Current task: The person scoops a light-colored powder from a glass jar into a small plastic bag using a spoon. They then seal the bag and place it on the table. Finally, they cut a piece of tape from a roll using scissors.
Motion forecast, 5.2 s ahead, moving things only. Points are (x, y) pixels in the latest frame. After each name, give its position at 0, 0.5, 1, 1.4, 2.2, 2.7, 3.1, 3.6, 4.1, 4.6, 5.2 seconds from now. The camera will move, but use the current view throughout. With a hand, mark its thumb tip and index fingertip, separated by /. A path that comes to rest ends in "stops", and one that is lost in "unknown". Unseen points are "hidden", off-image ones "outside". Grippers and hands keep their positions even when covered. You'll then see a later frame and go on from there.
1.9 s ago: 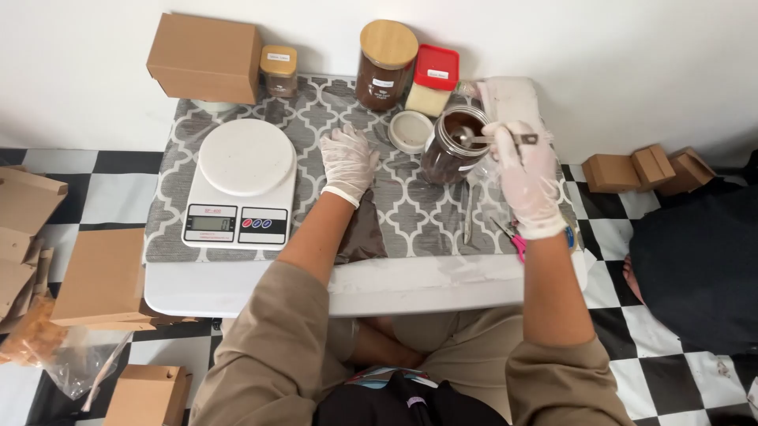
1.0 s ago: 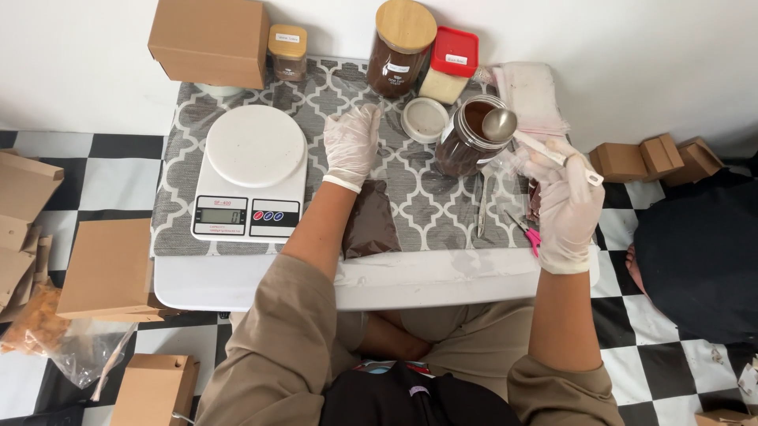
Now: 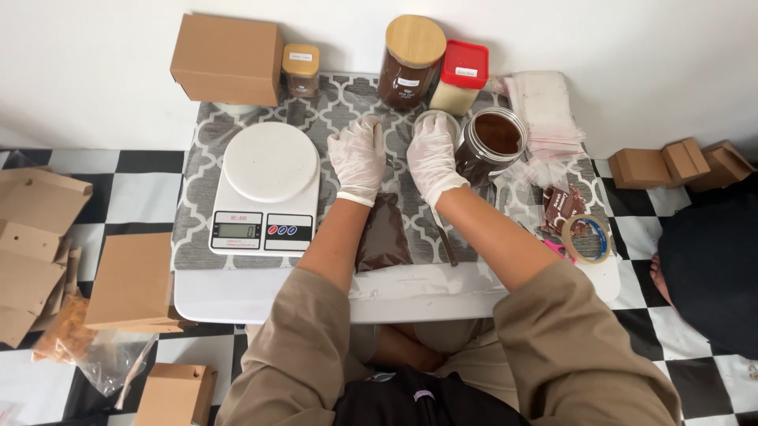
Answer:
round white jar lid: (437, 124) (474, 99) (495, 130) (491, 136) (411, 111) stops
round jar of dark powder: (487, 147) (487, 147) (487, 147) (470, 157) (402, 128) (409, 132) stops
left hand: (376, 127)/(377, 124) (385, 144)/(402, 135) (411, 159)/(436, 150) (440, 171)/(432, 145) (433, 157)/(391, 98) (432, 158)/(393, 104) (434, 158)/(393, 107) (435, 157)/(393, 104) (430, 155)/(391, 103) stops
right hand: (421, 141)/(422, 132) (487, 131)/(490, 115) (500, 160)/(514, 148) (468, 179)/(472, 103) (389, 150)/(395, 80) (418, 140)/(393, 85) (420, 133)/(405, 67) (421, 119)/(417, 50) (401, 108)/(417, 48) (393, 75)/(459, 108) (395, 105)/(440, 102)

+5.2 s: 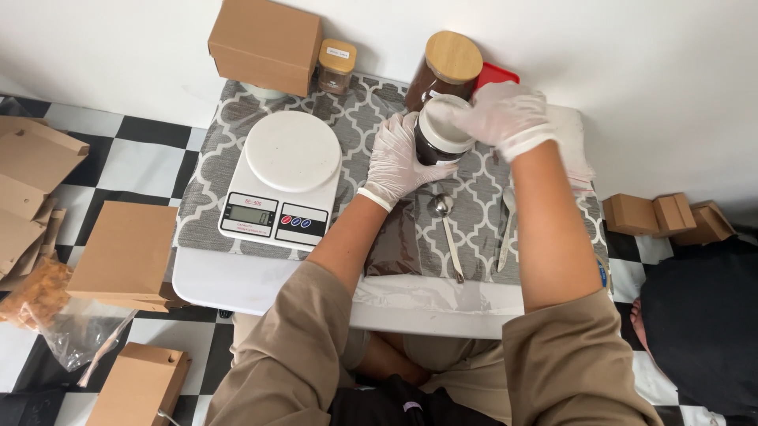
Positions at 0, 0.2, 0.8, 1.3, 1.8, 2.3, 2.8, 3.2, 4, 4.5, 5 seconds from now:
round white jar lid: (448, 122) (447, 121) (442, 72) (390, 44) (400, 50) stops
round jar of dark powder: (437, 143) (436, 144) (421, 110) (378, 83) (390, 82) stops
square red lid: (496, 76) (496, 76) (496, 76) (496, 76) (496, 76) (522, 91) (561, 175) (556, 190) (551, 192) (553, 191) (538, 189)
square glass jar of light powder: (492, 116) (492, 116) (492, 116) (492, 116) (492, 116) (490, 123) (507, 196) (495, 202) (486, 208) stops
left hand: (456, 167)/(422, 115) (455, 170)/(423, 122) (422, 164)/(386, 135) (424, 173)/(411, 144) (404, 155)/(415, 156) (428, 153)/(427, 150) (421, 175)/(424, 169) (488, 233)/(481, 153) (485, 229)/(483, 178) (490, 231)/(483, 177) (497, 228)/(485, 178)
right hand: (433, 116)/(473, 121) (428, 139)/(463, 124) (418, 84)/(457, 58) (362, 52)/(406, 37) (494, 42)/(496, 31) (468, 119)/(508, 82) (486, 210)/(519, 149) (475, 211)/(516, 151) (490, 221)/(503, 157) (508, 227)/(510, 163) (495, 223)/(516, 163)

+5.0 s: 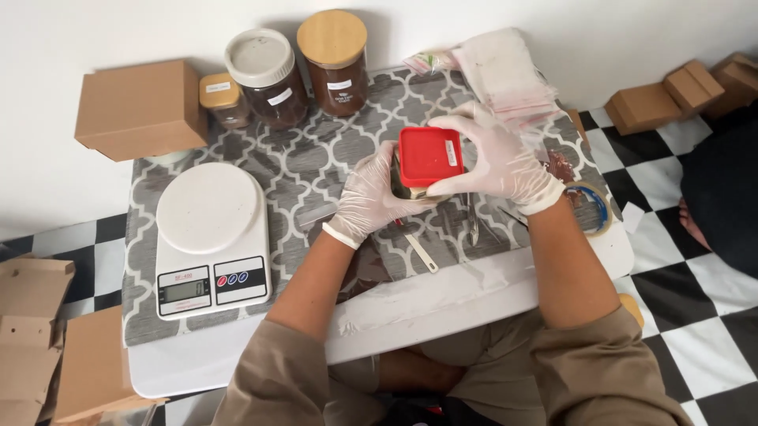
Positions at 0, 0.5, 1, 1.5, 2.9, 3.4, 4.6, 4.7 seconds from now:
square red lid: (430, 156) (431, 157) (432, 156) (429, 153) (406, 123) stops
small clear zip bag: hidden hidden hidden hidden (483, 107) (386, 139) (401, 135) (404, 129)
left hand: (438, 204)/(410, 153) (444, 202)/(410, 155) (440, 206)/(410, 158) (437, 201)/(403, 153) (370, 166)/(365, 171) (392, 140)/(377, 97) (418, 153)/(387, 110) (413, 151)/(397, 136)
right hand: (432, 200)/(431, 125) (443, 189)/(437, 106) (430, 198)/(417, 122) (397, 185)/(448, 90) (473, 105)/(463, 99) (408, 154)/(405, 143) (418, 135)/(416, 127) (421, 130)/(421, 123)

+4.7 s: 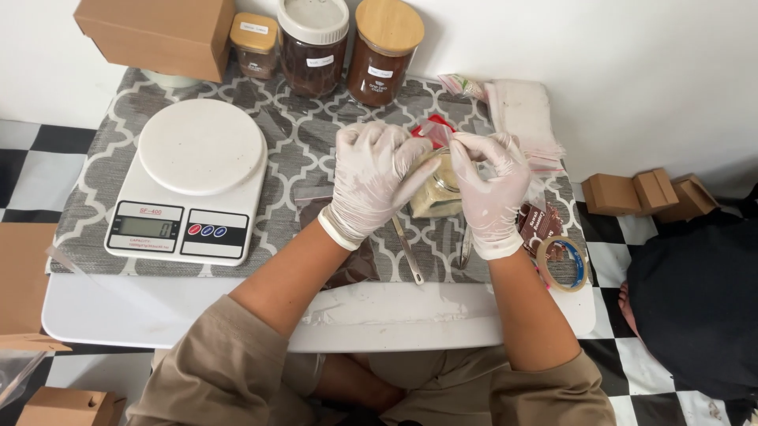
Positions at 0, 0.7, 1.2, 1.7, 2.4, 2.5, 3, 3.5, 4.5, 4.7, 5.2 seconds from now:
small clear zip bag: (437, 136) (439, 136) (437, 143) (435, 150) (428, 162) (429, 159) (422, 150) (419, 144) (418, 162) (419, 159) (426, 160)
long metal tablespoon: (465, 244) (465, 244) (465, 244) (465, 244) (465, 244) (465, 244) (465, 244) (465, 244) (541, 142) (516, 165) (521, 153)
left hand: (439, 161)/(429, 140) (433, 153)/(428, 149) (441, 164)/(440, 113) (442, 168)/(438, 133) (444, 167)/(436, 139) (441, 169)/(434, 141) (440, 164)/(430, 134) (423, 153)/(426, 139) (427, 170)/(425, 151) (423, 169)/(421, 150) (430, 171)/(422, 164)
right hand: (451, 143)/(455, 136) (431, 156)/(438, 148) (445, 149)/(452, 145) (440, 153)/(446, 148) (434, 161)/(427, 164) (435, 161)/(428, 163) (441, 156)/(430, 156) (505, 178)/(495, 184) (585, 118)/(540, 137) (542, 144)/(512, 160) (560, 120)/(521, 145)

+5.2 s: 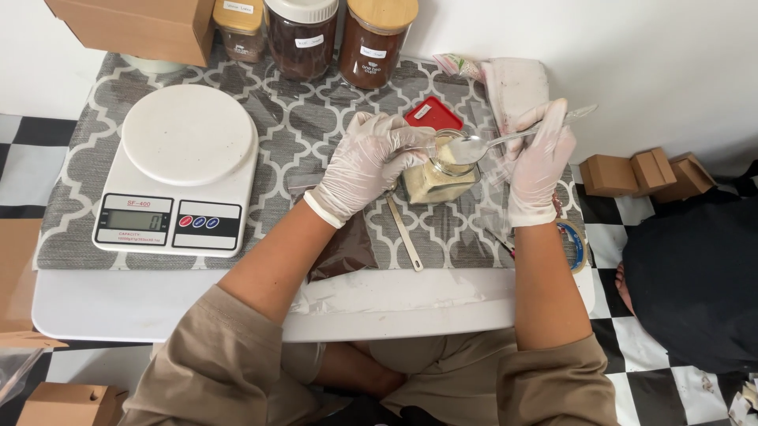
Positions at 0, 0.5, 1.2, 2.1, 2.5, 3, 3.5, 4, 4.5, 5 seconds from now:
long metal tablespoon: (519, 135) (518, 134) (510, 131) (489, 116) (537, 113) (498, 119) (512, 117) (514, 116) (509, 121) (502, 133)
left hand: (427, 156)/(419, 149) (430, 159)/(420, 151) (436, 162)/(420, 152) (440, 173)/(429, 149) (435, 159)/(421, 144) (436, 166)/(424, 148) (430, 155)/(424, 138) (429, 159)/(418, 146) (438, 159)/(418, 148) (436, 171)/(426, 145)
right hand: (560, 100)/(519, 128) (567, 101)/(525, 124) (566, 95)/(519, 124) (541, 62)/(500, 107) (597, 65)/(542, 103) (521, 78)/(489, 121) (552, 73)/(515, 109) (565, 74)/(524, 104) (564, 76)/(513, 114) (541, 84)/(506, 122)

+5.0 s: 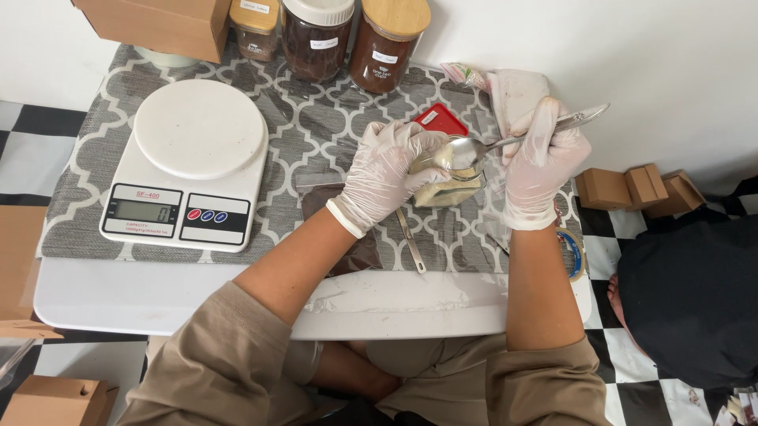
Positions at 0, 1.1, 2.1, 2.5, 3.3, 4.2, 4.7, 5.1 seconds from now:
right hand: (550, 95)/(514, 130) (567, 96)/(521, 129) (563, 88)/(522, 121) (571, 88)/(529, 120) (561, 92)/(514, 128) (570, 97)/(520, 134) (563, 90)/(516, 125) (546, 87)/(509, 122)

